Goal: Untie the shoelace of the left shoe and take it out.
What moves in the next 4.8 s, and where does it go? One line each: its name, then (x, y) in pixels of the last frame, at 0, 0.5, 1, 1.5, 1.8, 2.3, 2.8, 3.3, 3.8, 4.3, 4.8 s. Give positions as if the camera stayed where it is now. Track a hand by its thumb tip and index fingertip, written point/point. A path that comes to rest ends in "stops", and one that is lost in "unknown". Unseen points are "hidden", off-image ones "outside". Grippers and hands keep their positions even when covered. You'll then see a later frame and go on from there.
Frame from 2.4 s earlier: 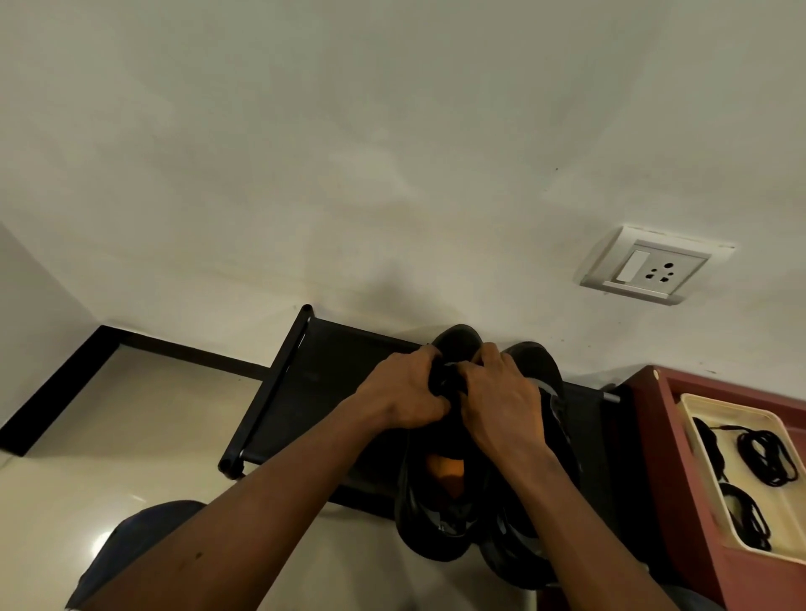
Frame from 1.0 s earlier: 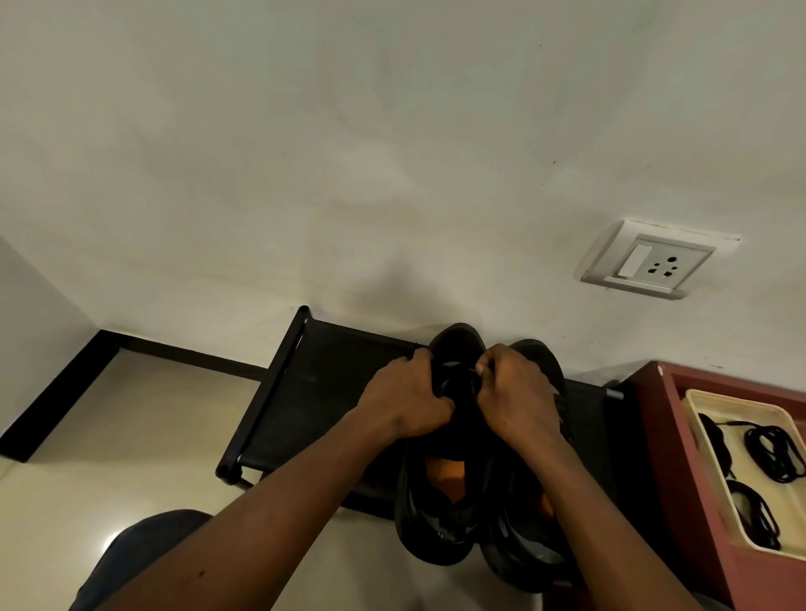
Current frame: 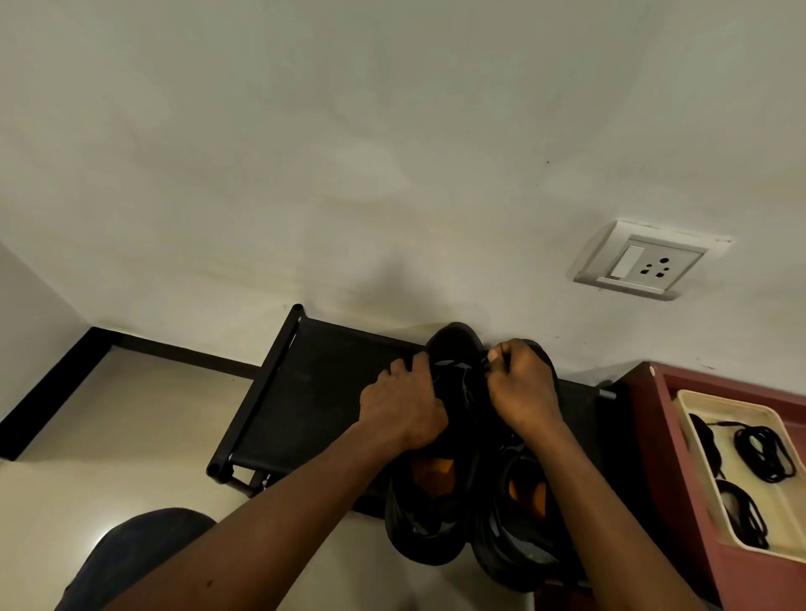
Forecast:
black shoelace: (472, 368) (486, 366) (465, 375) (487, 362) (480, 361) (467, 370) (512, 342) (479, 369) (517, 351) (483, 359) (483, 356)
right hand: (495, 352)/(488, 358) (501, 353)/(500, 334) (463, 373)/(473, 370) (511, 344)/(508, 352) (489, 344)/(489, 355) (471, 362)/(471, 370) (546, 336)/(543, 336) (473, 375)/(481, 339) (545, 348)/(546, 314) (474, 362)/(484, 339) (509, 362)/(489, 346)

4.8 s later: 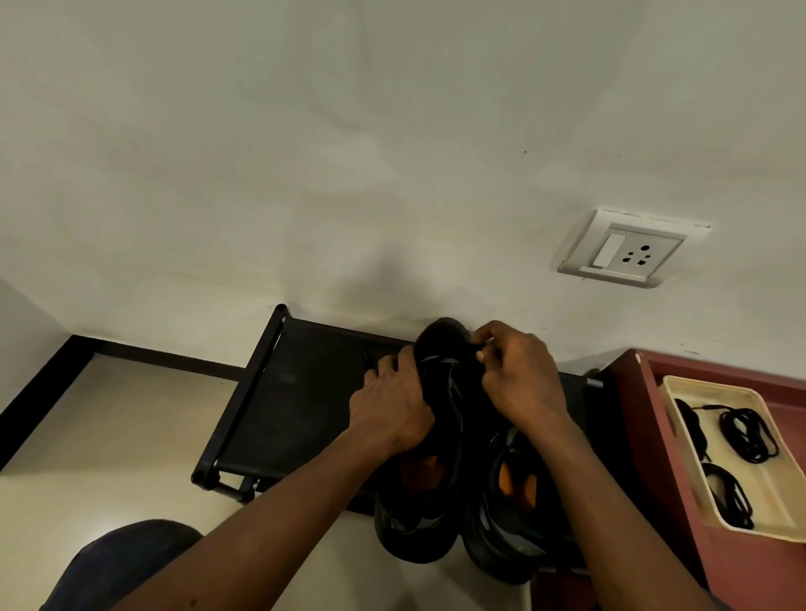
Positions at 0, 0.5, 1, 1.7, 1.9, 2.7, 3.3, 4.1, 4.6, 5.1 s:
black shoelace: (469, 350) (485, 352) (463, 364) (475, 357) (462, 365) (581, 312) (461, 357) (442, 349) (379, 306) (433, 347)
left hand: (425, 404)/(411, 346) (425, 402)/(412, 346) (427, 403)/(414, 344) (429, 403)/(415, 347) (428, 398)/(418, 344) (425, 394)/(415, 338) (438, 366)/(430, 348) (415, 342)/(419, 351) (317, 284)/(328, 279) (417, 372)/(425, 362)
right hand: (494, 355)/(474, 340) (513, 351)/(492, 343) (485, 360)/(470, 351) (487, 364)/(466, 344) (468, 368)/(455, 360) (615, 315)/(604, 307) (482, 349)/(487, 345) (446, 389)/(458, 381) stops

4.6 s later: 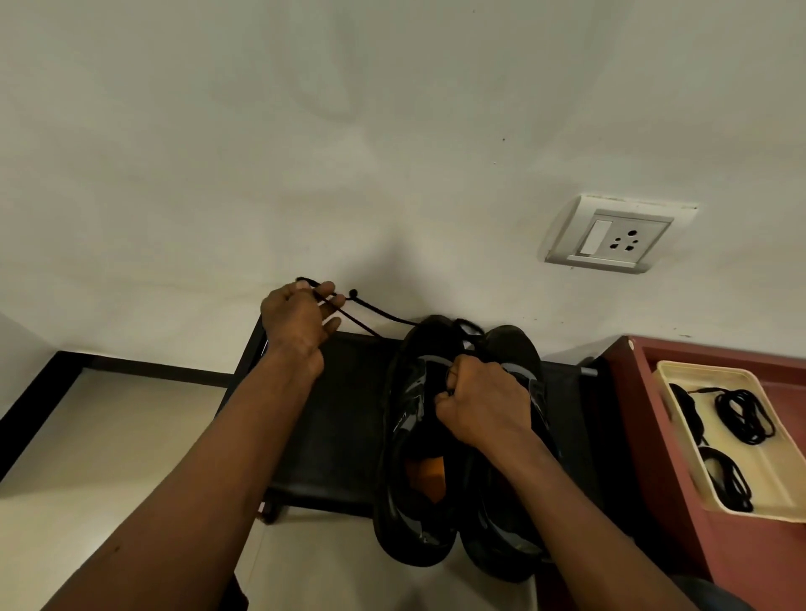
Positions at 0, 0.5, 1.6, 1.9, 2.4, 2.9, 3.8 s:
black shoelace: (365, 306) (422, 344) (376, 322) (420, 342) (420, 340) (392, 326) (418, 335)
left hand: (300, 287)/(311, 281) (408, 371)/(415, 360) (346, 295)/(355, 294) (415, 365)/(403, 363) (412, 351)/(405, 354) (363, 304)/(363, 313) (401, 346)/(402, 347)
right hand: (439, 386)/(452, 381) (435, 385)/(448, 378) (440, 387)/(454, 382) (439, 387)/(453, 381) (439, 387)/(451, 379) (442, 390)/(453, 382) (436, 397)/(439, 344)

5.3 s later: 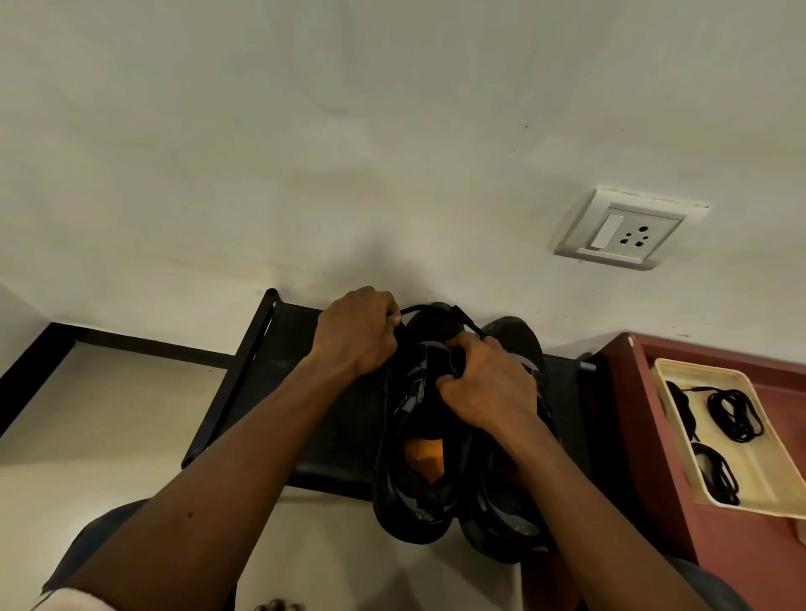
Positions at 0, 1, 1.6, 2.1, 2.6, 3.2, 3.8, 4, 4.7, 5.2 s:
black shoelace: (416, 311) (413, 324) (434, 332) (447, 360) (484, 365) (497, 418) (486, 390) (505, 385) (496, 374) (502, 356)
left hand: (391, 312)/(394, 316) (415, 314)/(423, 316) (419, 353)/(392, 305) (420, 340)/(442, 345) (452, 396)/(459, 383) (489, 403)/(493, 403) (442, 364)/(460, 358) (470, 392)/(471, 395) (483, 352)/(485, 360) (465, 352)/(463, 361)
right hand: (439, 375)/(450, 334) (419, 340)/(434, 292) (461, 335)/(446, 350) (453, 386)/(430, 409) (525, 363)/(516, 333) (493, 412)/(460, 402) (515, 394)/(482, 405) (522, 365)/(495, 349) (497, 381)/(470, 400) (518, 340)/(522, 367)

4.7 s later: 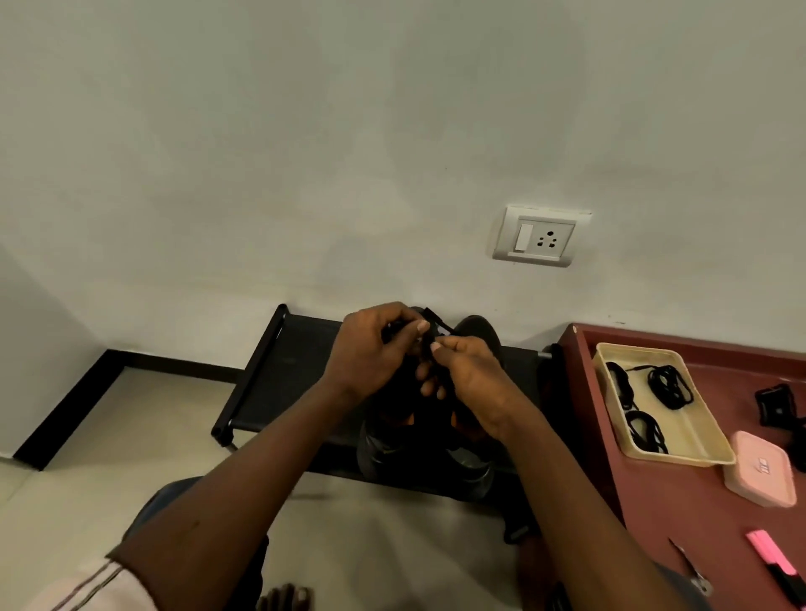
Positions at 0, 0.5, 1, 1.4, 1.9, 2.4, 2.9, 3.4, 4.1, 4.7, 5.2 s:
black shoelace: (432, 338) (437, 326) (451, 316) (431, 338) (490, 311) (431, 333) (484, 312) (430, 337) (505, 313) (436, 336) (456, 317)
left hand: (420, 321)/(422, 327) (415, 328)/(415, 336) (431, 361)/(434, 368) (412, 309)/(415, 320) (449, 359)/(452, 368) (411, 301)/(410, 311) (443, 355)/(436, 368) (417, 314)/(416, 316) (404, 320)/(412, 326) (414, 318)/(423, 316) (414, 349)/(424, 348)
right hand: (435, 344)/(414, 358) (445, 312)/(443, 326) (452, 309)/(436, 301) (429, 334)/(418, 349) (499, 298)/(485, 289) (436, 316)/(417, 348) (496, 295)/(476, 287) (433, 317)/(419, 351) (525, 293)/(496, 286) (444, 314)/(423, 349) (465, 299)/(436, 296)

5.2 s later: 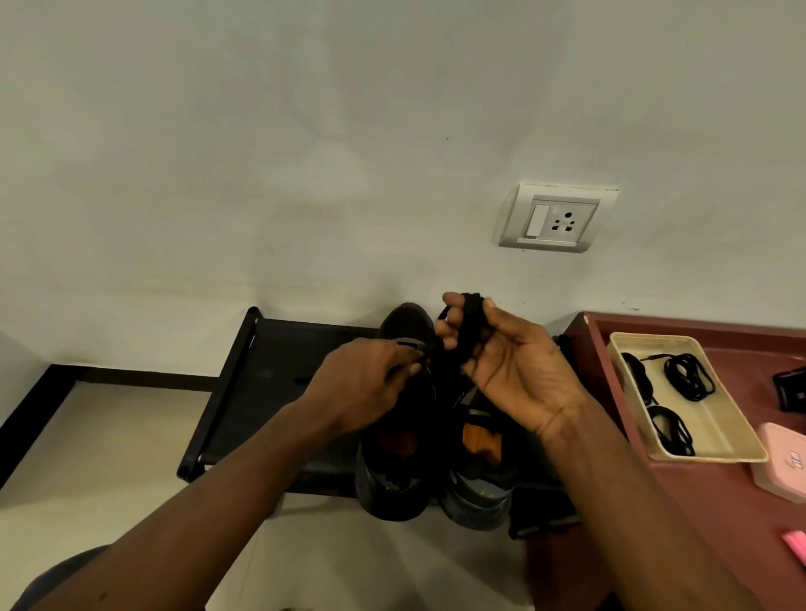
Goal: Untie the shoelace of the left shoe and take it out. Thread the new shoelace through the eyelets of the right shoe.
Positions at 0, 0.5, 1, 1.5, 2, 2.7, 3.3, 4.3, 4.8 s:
black shoelace: (471, 325) (446, 357) (454, 346) (460, 350) (458, 345) (488, 347) (714, 405) (670, 430) (700, 432)
left hand: (419, 363)/(429, 358) (430, 349)/(437, 343) (429, 333)/(443, 328) (447, 344)/(460, 311) (441, 331)/(456, 313) (453, 332)/(461, 336) (464, 366)/(470, 367) (464, 379)/(468, 373) (461, 378)/(463, 356)
right hand: (480, 302)/(445, 300) (446, 335)/(433, 369) (454, 313)/(473, 364) (471, 313)/(445, 343) (467, 317)/(441, 333) (523, 333)/(521, 325) (737, 406)/(749, 407) (661, 419)/(680, 421) (707, 394)/(714, 393)

